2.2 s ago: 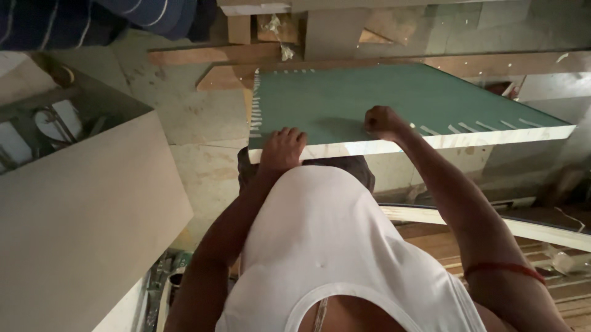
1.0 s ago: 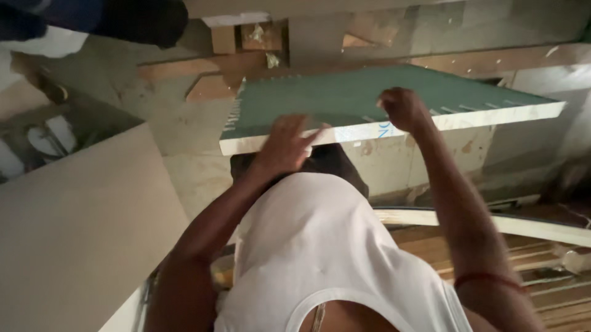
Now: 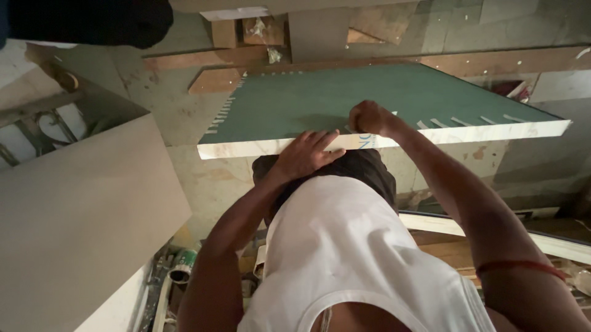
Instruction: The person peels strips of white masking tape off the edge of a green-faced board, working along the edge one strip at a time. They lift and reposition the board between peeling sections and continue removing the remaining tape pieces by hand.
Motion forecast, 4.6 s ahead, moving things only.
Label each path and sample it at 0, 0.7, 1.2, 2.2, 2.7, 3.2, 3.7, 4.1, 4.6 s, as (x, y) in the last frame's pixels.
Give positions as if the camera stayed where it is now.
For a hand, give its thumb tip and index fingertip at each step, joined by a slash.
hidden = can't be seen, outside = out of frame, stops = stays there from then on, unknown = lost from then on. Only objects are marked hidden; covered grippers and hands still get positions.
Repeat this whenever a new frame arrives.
green-faced board: (346, 104) (353, 104) (380, 114) (385, 115) (385, 111) (378, 108) (381, 111) (377, 108) (374, 111)
crumpled wad of masking tape: hidden hidden hidden hidden hidden (327, 119) (317, 128) (315, 105) (312, 95)
left hand: (329, 154)/(343, 147) (324, 138)/(340, 126) (319, 130)/(339, 117) (314, 132)/(342, 116) (317, 132)/(338, 105) (318, 129)/(334, 120) (321, 130)/(328, 118) (311, 102)/(311, 94) (305, 94)/(310, 80)
right hand: (352, 123)/(348, 124) (374, 113)/(365, 115) (358, 158)/(357, 154) (327, 117)/(331, 106) (337, 130)/(337, 124) (355, 117)/(345, 122) (340, 122)/(325, 127) (345, 124)/(346, 120) (337, 112)/(338, 111)

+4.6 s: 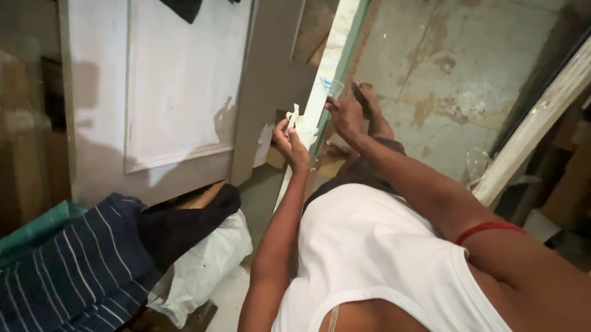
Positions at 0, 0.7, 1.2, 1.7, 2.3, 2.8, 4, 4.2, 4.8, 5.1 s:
crumpled wad of masking tape: (295, 121) (296, 120) (291, 118) (287, 118) (293, 120) (295, 121) (285, 121) (282, 116) (297, 123) (298, 125)
left hand: (289, 127)/(284, 118) (291, 126)/(286, 118) (287, 126)/(282, 119) (283, 124)/(280, 117) (290, 127)/(285, 119) (291, 128)/(286, 120) (288, 121)/(271, 109) (277, 121)/(274, 108) (299, 128)/(282, 106) (299, 124)/(297, 115)
right hand: (324, 102)/(327, 100) (325, 99)/(326, 100) (320, 100)/(319, 100) (313, 100)/(315, 91) (318, 103)/(319, 96) (321, 100)/(323, 99) (332, 112)/(329, 109) (319, 101)/(319, 98) (311, 123)/(311, 129) (306, 122)/(303, 126)

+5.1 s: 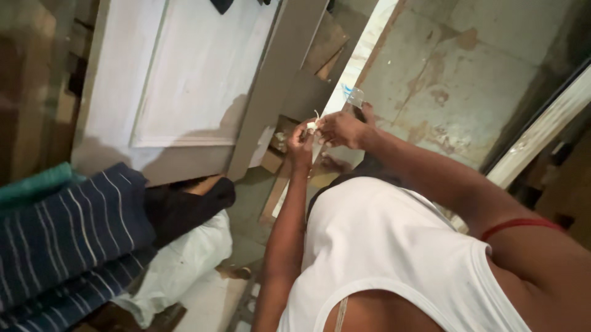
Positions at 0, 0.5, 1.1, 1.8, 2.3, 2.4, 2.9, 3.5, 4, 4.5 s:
green-faced board: (351, 76) (356, 71) (337, 68) (319, 92) (316, 100) (312, 100) (315, 99) (319, 89) (333, 75) (337, 60)
crumpled wad of masking tape: (312, 126) (302, 131) (299, 138) (323, 114) (321, 110) (311, 109) (313, 104) (302, 93) (299, 95) (297, 85)
white masking tape strip: hidden hidden hidden (363, 85) (363, 85) (363, 85) (360, 81) (361, 72) (361, 75) (359, 100)
left hand: (314, 125)/(314, 116) (301, 123)/(300, 116) (295, 130)/(285, 130) (322, 103)/(320, 116) (321, 102)/(317, 111) (319, 103)/(306, 110) (326, 102)/(303, 105) (315, 95)/(294, 93) (311, 92)/(289, 92) (317, 86)/(287, 82)
right hand: (320, 125)/(317, 129) (343, 118)/(340, 120) (334, 71)/(338, 73) (363, 80)/(364, 82) (369, 77)/(368, 78) (364, 80)/(365, 81) (355, 78)/(358, 79) (381, 68)/(371, 73) (391, 95)/(376, 96) (374, 80)/(371, 83)

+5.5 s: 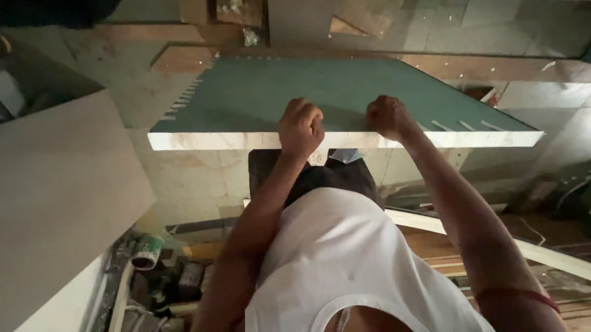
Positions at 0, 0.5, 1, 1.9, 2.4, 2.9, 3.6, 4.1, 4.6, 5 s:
green-faced board: (325, 101) (322, 99) (319, 98) (316, 101) (329, 105) (353, 107) (332, 108) stops
crumpled wad of masking tape: (326, 109) (319, 122) hidden hidden (332, 95) (333, 90) (316, 98) (320, 108) (322, 106) (322, 100)
white masking tape strip: hidden (372, 130) (376, 126) (384, 119) (399, 144) (365, 149) hidden hidden hidden hidden
white masking tape strip: (422, 128) (422, 128) (422, 128) (422, 128) (422, 128) hidden hidden hidden hidden (401, 156)
left hand: (314, 114)/(315, 116) (329, 112)/(321, 104) (332, 111)/(326, 106) (329, 112)/(328, 105) (328, 100)/(330, 90) (339, 107)/(337, 70) (315, 104)/(312, 98) (311, 111)/(316, 92) (315, 115)/(319, 98) (316, 106)/(319, 93)
right hand: (368, 114)/(368, 114) (371, 119)/(381, 114) (372, 122)/(376, 121) (383, 124)/(379, 125) (382, 182)/(386, 181) (379, 162)/(386, 166) (397, 106)/(400, 105) (407, 124)/(399, 127) (403, 125)/(399, 123) (407, 177)/(401, 175)

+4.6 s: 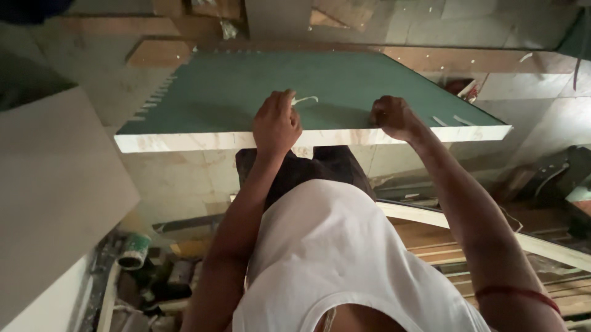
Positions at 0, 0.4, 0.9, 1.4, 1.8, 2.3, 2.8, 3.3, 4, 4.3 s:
green-faced board: (300, 100) (303, 101) (312, 104) (304, 101) (303, 100) (308, 98) (304, 99) (302, 99) (308, 100) (326, 102)
crumpled wad of masking tape: (294, 101) (294, 94) (287, 96) (287, 96) (289, 105) (340, 121) (364, 109) hidden hidden hidden
white masking tape strip: hidden (375, 146) (329, 152) hidden hidden hidden hidden hidden hidden hidden
white masking tape strip: (402, 122) (402, 122) (402, 122) (402, 122) hidden hidden hidden hidden (423, 124) hidden
left hand: (288, 109)/(291, 92) (289, 100)/(290, 86) (299, 103)/(293, 69) (282, 102)/(286, 97) (285, 106)/(288, 97) (342, 130)/(359, 111) (364, 119)/(376, 100) (367, 119)/(376, 100) (366, 118)/(376, 100) (376, 122)/(388, 93)
right hand: (379, 118)/(376, 116) (383, 170)/(378, 168) (367, 127)/(356, 134) (394, 88)/(388, 90) (387, 110)/(385, 114) (382, 106)/(383, 110) (383, 114)/(388, 115) (385, 113)/(388, 117) (410, 137)/(400, 132) (365, 180)/(358, 173)

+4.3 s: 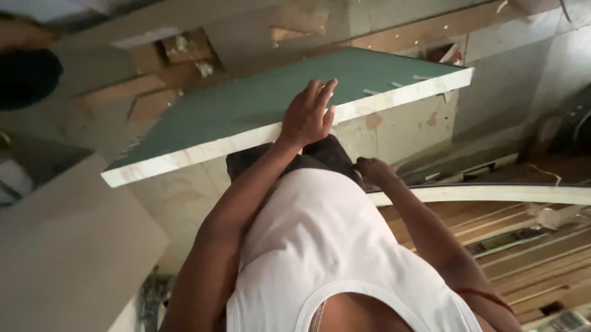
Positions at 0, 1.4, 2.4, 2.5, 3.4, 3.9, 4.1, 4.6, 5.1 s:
green-faced board: (282, 103) (275, 85) (279, 90) (280, 90) (287, 90) (271, 94) stops
crumpled wad of masking tape: hidden (323, 95) (319, 97) (319, 94) (314, 82) (320, 90) (316, 81) (348, 90) (361, 82)
white masking tape strip: (397, 85) hidden (387, 85) (393, 95) (339, 78) (330, 95) hidden hidden hidden
white masking tape strip: (420, 77) (420, 77) (420, 77) (420, 77) (420, 77) hidden hidden hidden (401, 64)
left hand: (335, 109)/(334, 78) (312, 96)/(310, 91) (310, 96)/(310, 86) (309, 92)/(311, 81) (319, 94)/(310, 57) (314, 93)/(317, 75) (312, 94)/(312, 86) (349, 95)/(343, 73) (353, 82)/(353, 82)
right hand: (356, 168)/(348, 163) (362, 81)/(362, 81) (401, 79)/(395, 81) (400, 112)/(396, 108) (365, 95)/(364, 99) (335, 86)/(334, 90) (363, 62)/(357, 61) (391, 74)/(392, 77) (399, 76)/(389, 78)

